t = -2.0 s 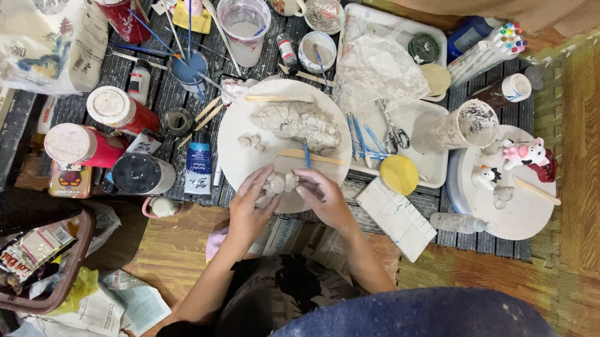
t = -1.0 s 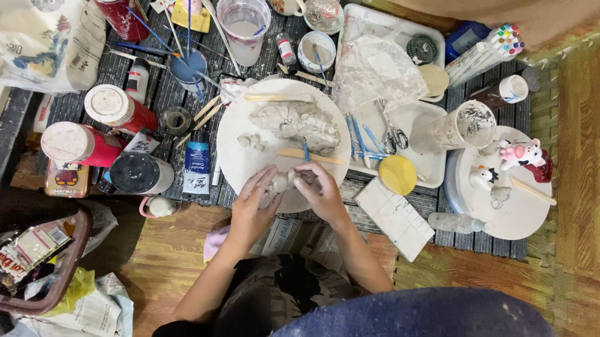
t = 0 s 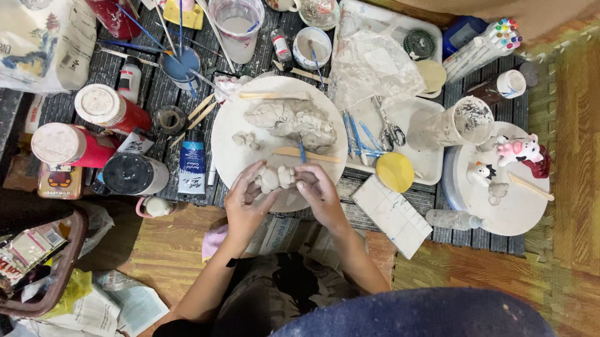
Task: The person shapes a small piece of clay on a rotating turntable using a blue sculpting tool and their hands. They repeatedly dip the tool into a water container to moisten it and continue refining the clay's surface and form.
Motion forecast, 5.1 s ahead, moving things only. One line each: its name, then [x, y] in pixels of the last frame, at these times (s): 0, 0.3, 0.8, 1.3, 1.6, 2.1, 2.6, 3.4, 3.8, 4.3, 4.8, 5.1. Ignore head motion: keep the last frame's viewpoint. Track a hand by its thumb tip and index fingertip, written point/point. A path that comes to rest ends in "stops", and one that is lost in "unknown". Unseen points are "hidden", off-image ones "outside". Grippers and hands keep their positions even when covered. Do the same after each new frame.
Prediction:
left hand: [278, 192]/[262, 162] [278, 192]/[263, 161] [282, 194]/[266, 161] [284, 193]/[268, 164] [285, 194]/[270, 165] [283, 193]/[266, 163] [283, 194]/[271, 168] [284, 197]/[274, 165] [282, 194]/[272, 164] [283, 197]/[273, 164] [271, 196]/[273, 165] [277, 203]/[254, 159]

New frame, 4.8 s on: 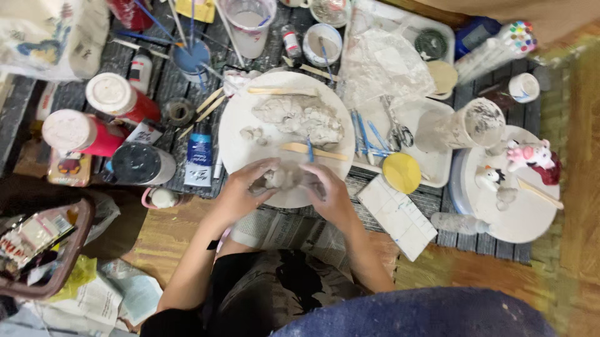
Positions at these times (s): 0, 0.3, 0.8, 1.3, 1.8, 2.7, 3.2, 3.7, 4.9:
small grey clay figurine: [282, 178] [272, 177] [264, 174] [259, 174] [260, 173] [266, 171] [277, 179] [280, 178] hidden
left hand: [277, 193]/[281, 161] [282, 200]/[262, 155] [266, 191]/[241, 158] [266, 192]/[226, 152] [270, 190]/[240, 154] [279, 190]/[241, 147] [285, 196]/[280, 152] [291, 194]/[277, 144] [306, 159]/[288, 126]
right hand: [300, 187]/[299, 165] [305, 186]/[304, 175] [286, 176]/[279, 166] [285, 180]/[276, 165] [278, 186]/[275, 165] [282, 182]/[284, 164] [343, 96]/[345, 84] [325, 6]/outside [331, 137]/[324, 133]

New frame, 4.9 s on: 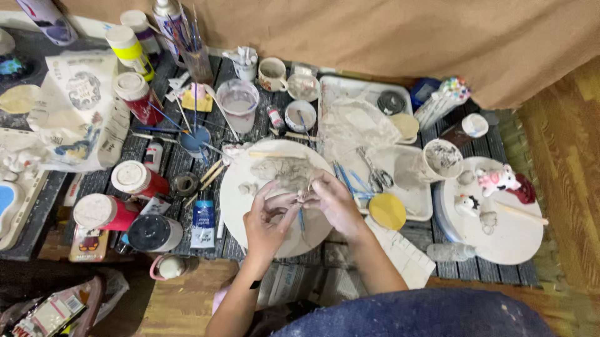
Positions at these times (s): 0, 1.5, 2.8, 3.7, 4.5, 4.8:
small thin metal pin: [304, 198] [306, 229] [314, 233] [318, 236] [322, 238] [323, 236]
left hand: [296, 206]/[277, 180] [303, 232]/[283, 209] [313, 234]/[305, 218] [314, 240]/[305, 219] [301, 229]/[304, 220] [318, 240]/[316, 235]
right hand: [317, 184]/[310, 182] [310, 232]/[311, 224] [318, 238]/[320, 237] [324, 239]/[325, 235] [327, 239]/[330, 234] [326, 238]/[331, 233]

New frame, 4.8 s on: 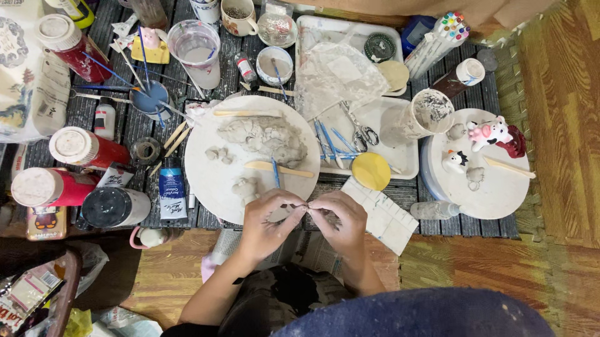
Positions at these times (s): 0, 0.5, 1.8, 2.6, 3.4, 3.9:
small thin metal pin: [307, 205] [306, 205] [306, 208] [304, 208] [305, 208] [289, 220]
left hand: [301, 210]/[299, 205] [295, 209]/[291, 195] [305, 214]/[294, 192] [301, 210]/[290, 190] [292, 220]/[287, 207] [283, 226]/[282, 221]
right hand: [310, 207]/[315, 202] [313, 204]/[318, 200] [312, 208]/[314, 203] [310, 207]/[311, 203] [309, 210]/[309, 206] [295, 223]/[296, 217]

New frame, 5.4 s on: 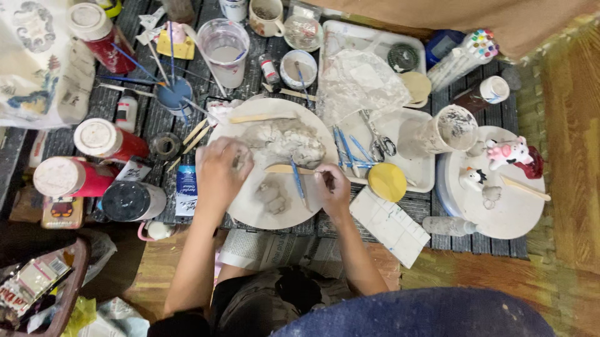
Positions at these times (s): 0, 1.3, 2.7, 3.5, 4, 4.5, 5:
left hand: [249, 159]/[244, 154] [300, 203]/[299, 193] [245, 140]/[241, 136] [261, 163]/[262, 156] [298, 197]/[299, 187] stops
right hand: [315, 174]/[317, 171] [309, 200]/[311, 197] [304, 186]/[306, 181] [305, 181]/[306, 179] [305, 196]/[308, 192] stops

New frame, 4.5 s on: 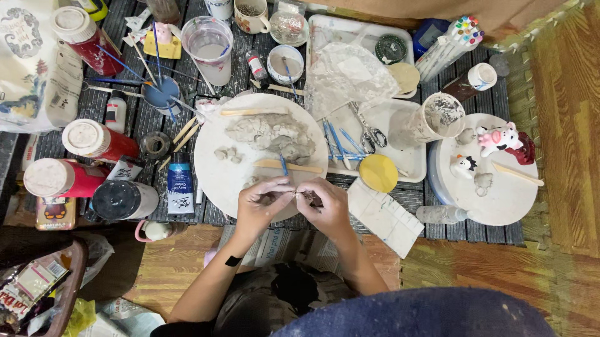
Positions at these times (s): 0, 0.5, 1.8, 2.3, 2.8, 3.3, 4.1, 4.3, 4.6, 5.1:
small thin metal pin: [295, 191] [299, 190] [299, 195] [303, 193] [297, 196] [296, 198] [295, 201] [301, 202] [304, 200] [301, 194]
left hand: [289, 198]/[288, 186] [291, 197]/[290, 181] [283, 193]/[283, 187] [285, 196]/[284, 189] [292, 199]/[289, 193] [295, 202]/[289, 197] [289, 205]/[291, 198] [275, 181]/[278, 177] [253, 125]/[250, 121] [293, 203]/[291, 190]
right hand: [299, 194]/[302, 189] [302, 192]/[305, 188] [302, 198]/[304, 194] [306, 195]/[306, 191] [304, 197]/[306, 192] [302, 200]/[302, 194] [302, 202]/[301, 198] [307, 198]/[304, 194] [312, 194]/[308, 193] [307, 192]/[304, 190]

